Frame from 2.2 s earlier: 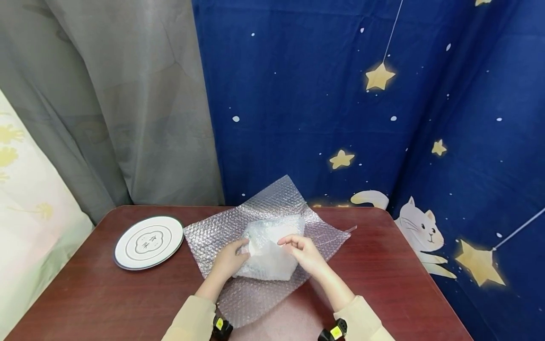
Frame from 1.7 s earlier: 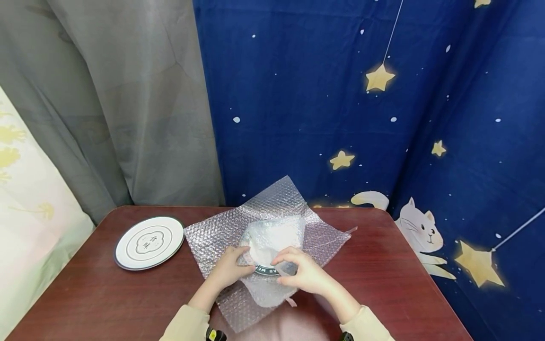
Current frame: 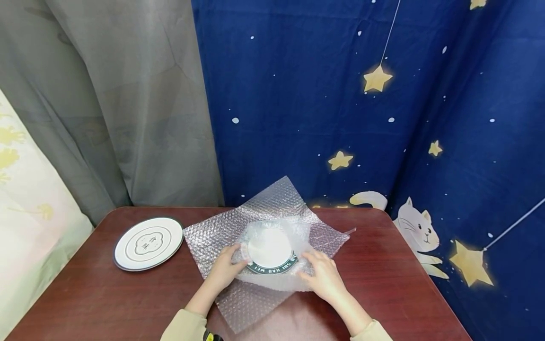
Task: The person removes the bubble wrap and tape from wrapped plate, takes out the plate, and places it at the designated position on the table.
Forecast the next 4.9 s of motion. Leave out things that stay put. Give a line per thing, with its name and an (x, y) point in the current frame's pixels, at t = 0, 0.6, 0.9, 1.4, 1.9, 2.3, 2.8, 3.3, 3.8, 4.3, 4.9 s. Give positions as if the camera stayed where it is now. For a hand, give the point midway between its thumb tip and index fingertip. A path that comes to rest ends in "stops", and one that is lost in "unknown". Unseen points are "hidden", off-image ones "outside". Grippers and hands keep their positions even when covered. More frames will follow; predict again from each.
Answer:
left hand: (238, 254) (232, 248) (227, 245) (217, 243) (209, 243) (202, 240) (197, 236) (208, 242) (210, 248) (214, 252) (222, 253)
right hand: (296, 264) (305, 265) (308, 265) (313, 260) (311, 260) (312, 262) (310, 265) (309, 268) stops

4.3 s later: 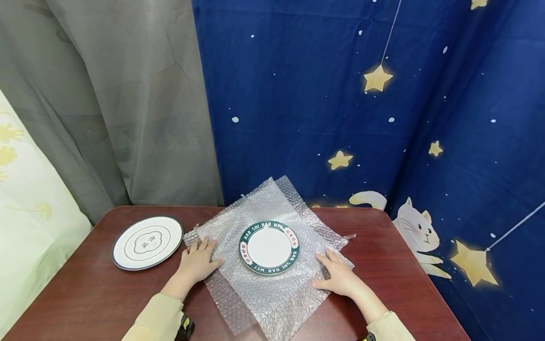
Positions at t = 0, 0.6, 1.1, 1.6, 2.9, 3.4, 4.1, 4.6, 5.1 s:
white plate with green lettered rim: (269, 247) (269, 247) (269, 247) (269, 248) (269, 247) (268, 247) (254, 242) (234, 237) (213, 232)
left hand: (213, 251) (221, 252) (230, 249) (234, 250) (238, 252) (238, 252) (220, 249) (198, 247) (177, 245)

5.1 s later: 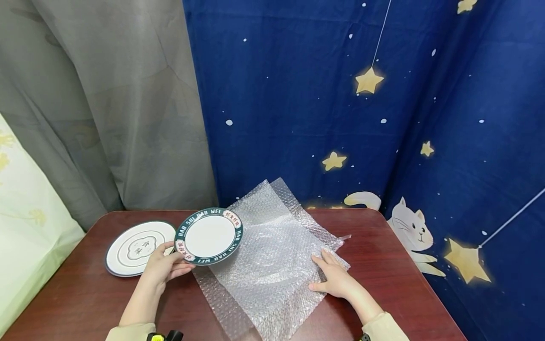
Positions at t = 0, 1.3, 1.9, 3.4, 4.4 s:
white plate with green lettered rim: (209, 236) (155, 237) (142, 244) stops
left hand: (172, 249) (127, 259) (113, 265) (106, 273) (109, 270)

